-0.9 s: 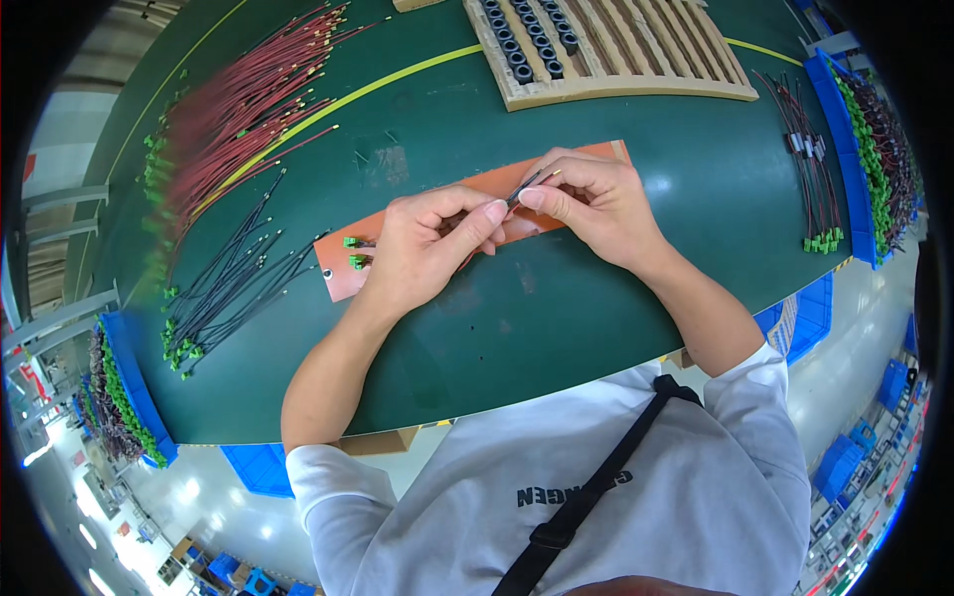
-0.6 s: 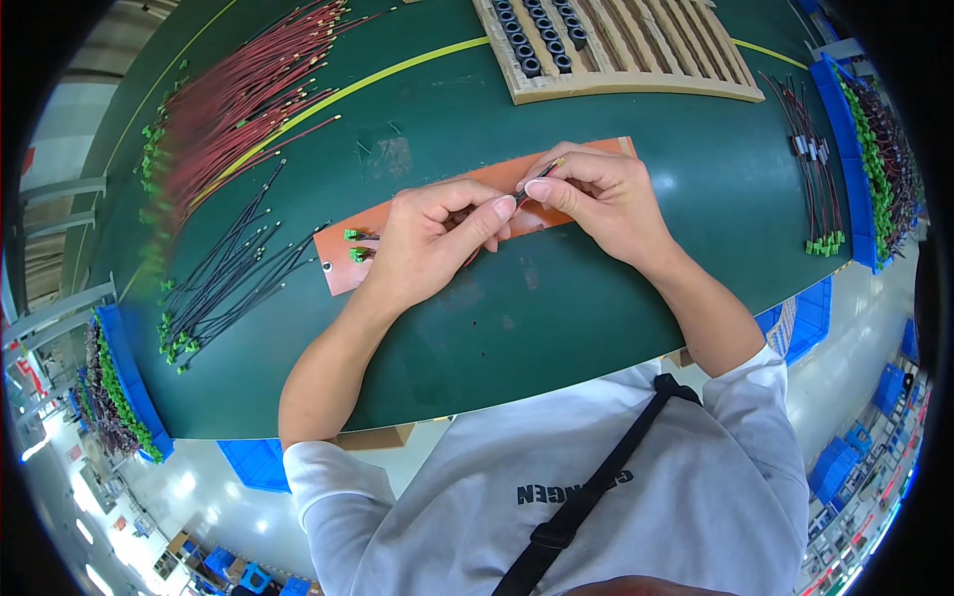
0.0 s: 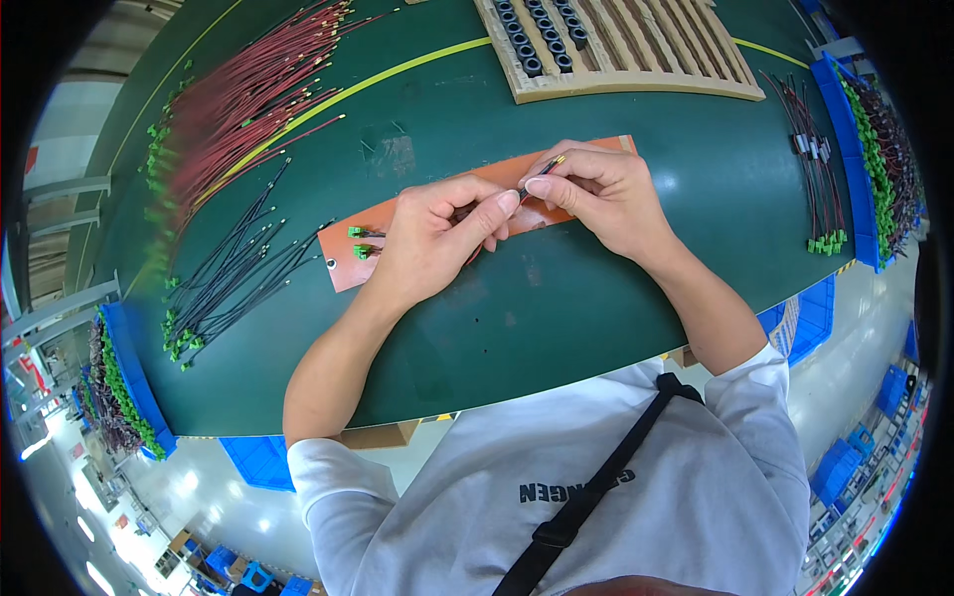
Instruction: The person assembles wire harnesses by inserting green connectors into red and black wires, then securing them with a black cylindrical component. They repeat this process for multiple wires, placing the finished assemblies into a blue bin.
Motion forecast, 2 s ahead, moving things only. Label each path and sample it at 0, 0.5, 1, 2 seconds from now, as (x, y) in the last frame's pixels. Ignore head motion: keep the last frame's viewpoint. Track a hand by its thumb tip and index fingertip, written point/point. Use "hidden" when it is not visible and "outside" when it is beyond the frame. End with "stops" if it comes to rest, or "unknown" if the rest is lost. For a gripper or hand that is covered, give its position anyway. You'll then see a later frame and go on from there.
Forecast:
left hand: (510, 202)/(515, 208) (449, 187)/(454, 171) (457, 214)/(449, 203) (471, 227)/(462, 200)
right hand: (535, 186)/(527, 185) (555, 175)/(573, 177) stops

